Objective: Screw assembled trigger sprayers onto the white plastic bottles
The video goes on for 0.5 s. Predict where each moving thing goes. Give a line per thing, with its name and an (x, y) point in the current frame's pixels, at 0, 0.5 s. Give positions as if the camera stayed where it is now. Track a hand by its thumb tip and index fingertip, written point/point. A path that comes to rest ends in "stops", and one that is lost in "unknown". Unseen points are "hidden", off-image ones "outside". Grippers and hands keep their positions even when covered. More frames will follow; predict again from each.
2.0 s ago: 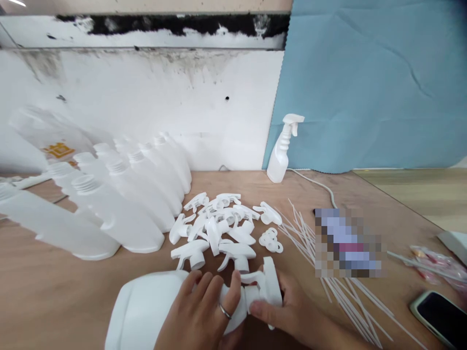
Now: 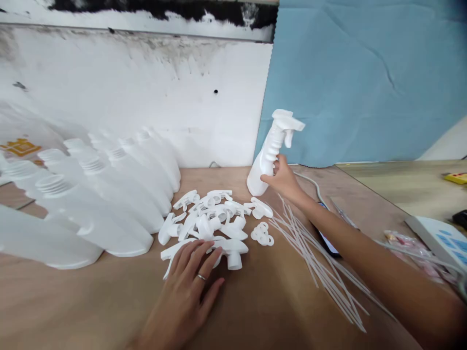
white spray bottle with trigger: (267, 160) (254, 151)
right hand: (262, 176)/(271, 152) (252, 164)/(257, 153)

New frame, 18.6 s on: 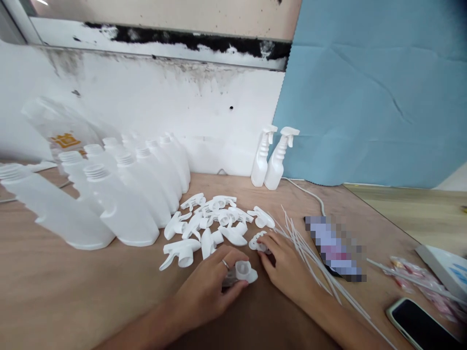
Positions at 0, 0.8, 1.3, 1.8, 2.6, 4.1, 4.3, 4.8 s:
white trigger sprayer head: (242, 273) (239, 280) (239, 275) (244, 279) (243, 277) (246, 282) stops
small white gasket ring: (260, 244) (248, 257) (239, 267) hidden hidden hidden hidden hidden
thin white dip tube: hidden hidden hidden hidden (301, 233) (289, 221) (283, 220) (243, 223)
left hand: (241, 283)/(249, 266) (239, 288)/(247, 276) (238, 288)/(245, 277) (239, 287)/(243, 272) (240, 290)/(246, 263) (245, 292)/(249, 276) (244, 292)/(250, 274) (246, 291)/(248, 287)
right hand: (265, 250)/(257, 247) (246, 287)/(237, 275) (249, 282)/(239, 279) (289, 236)/(292, 238) (298, 230)/(298, 232) (255, 266)/(251, 270) (253, 266)/(248, 270) (250, 274)/(257, 292)

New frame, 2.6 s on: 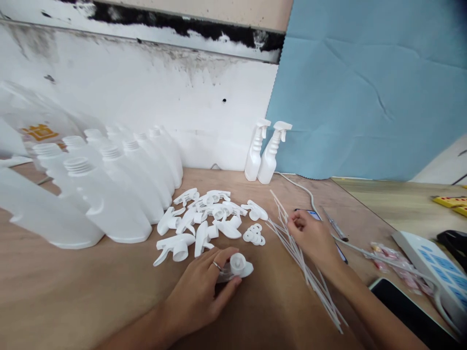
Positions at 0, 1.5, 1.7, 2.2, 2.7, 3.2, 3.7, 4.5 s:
white spray bottle with trigger: (254, 156) (254, 156) (254, 156) (254, 156) (254, 156) (255, 154) (253, 144) (247, 153)
white trigger sprayer head: (237, 266) (239, 271) (240, 271) (239, 272) (246, 267) (362, 212) (359, 213) (351, 214)
thin white dip tube: (292, 224) (281, 212) (275, 211) (236, 215) (211, 192) (304, 189) (302, 196) (294, 192)
left hand: (234, 279)/(240, 253) (238, 280)/(242, 265) (238, 281)/(243, 263) (239, 280)/(241, 276) (248, 268)/(246, 278) (259, 163)/(253, 156) (257, 162)/(247, 153) (250, 171)/(244, 161)
right hand: (289, 221)/(289, 223) (248, 255)/(244, 259) (246, 255)/(242, 259) (244, 263)/(250, 279) (263, 278)/(241, 263) (350, 206)/(342, 203) (354, 205)/(341, 204) (353, 206)/(338, 207)

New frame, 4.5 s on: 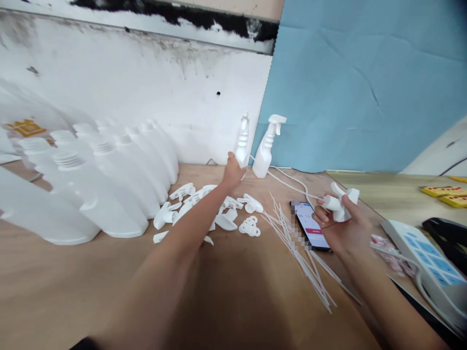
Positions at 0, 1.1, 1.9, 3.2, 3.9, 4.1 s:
white trigger sprayer head: (341, 204) (319, 211) (324, 214) (256, 252) stops
thin white dip tube: (287, 185) (267, 197) (274, 224) hidden hidden hidden
empty white plastic bottle: (104, 199) (104, 199) (166, 238) (186, 267) stops
left hand: (246, 165)/(239, 156) (137, 216)/(86, 193) (157, 260)/(174, 231) (169, 287)/(202, 263) stops
right hand: (343, 197)/(330, 198) (320, 204)/(310, 205) (324, 206)/(312, 211) (244, 268)/(244, 245) (247, 254)/(247, 249) (246, 255)/(246, 246)

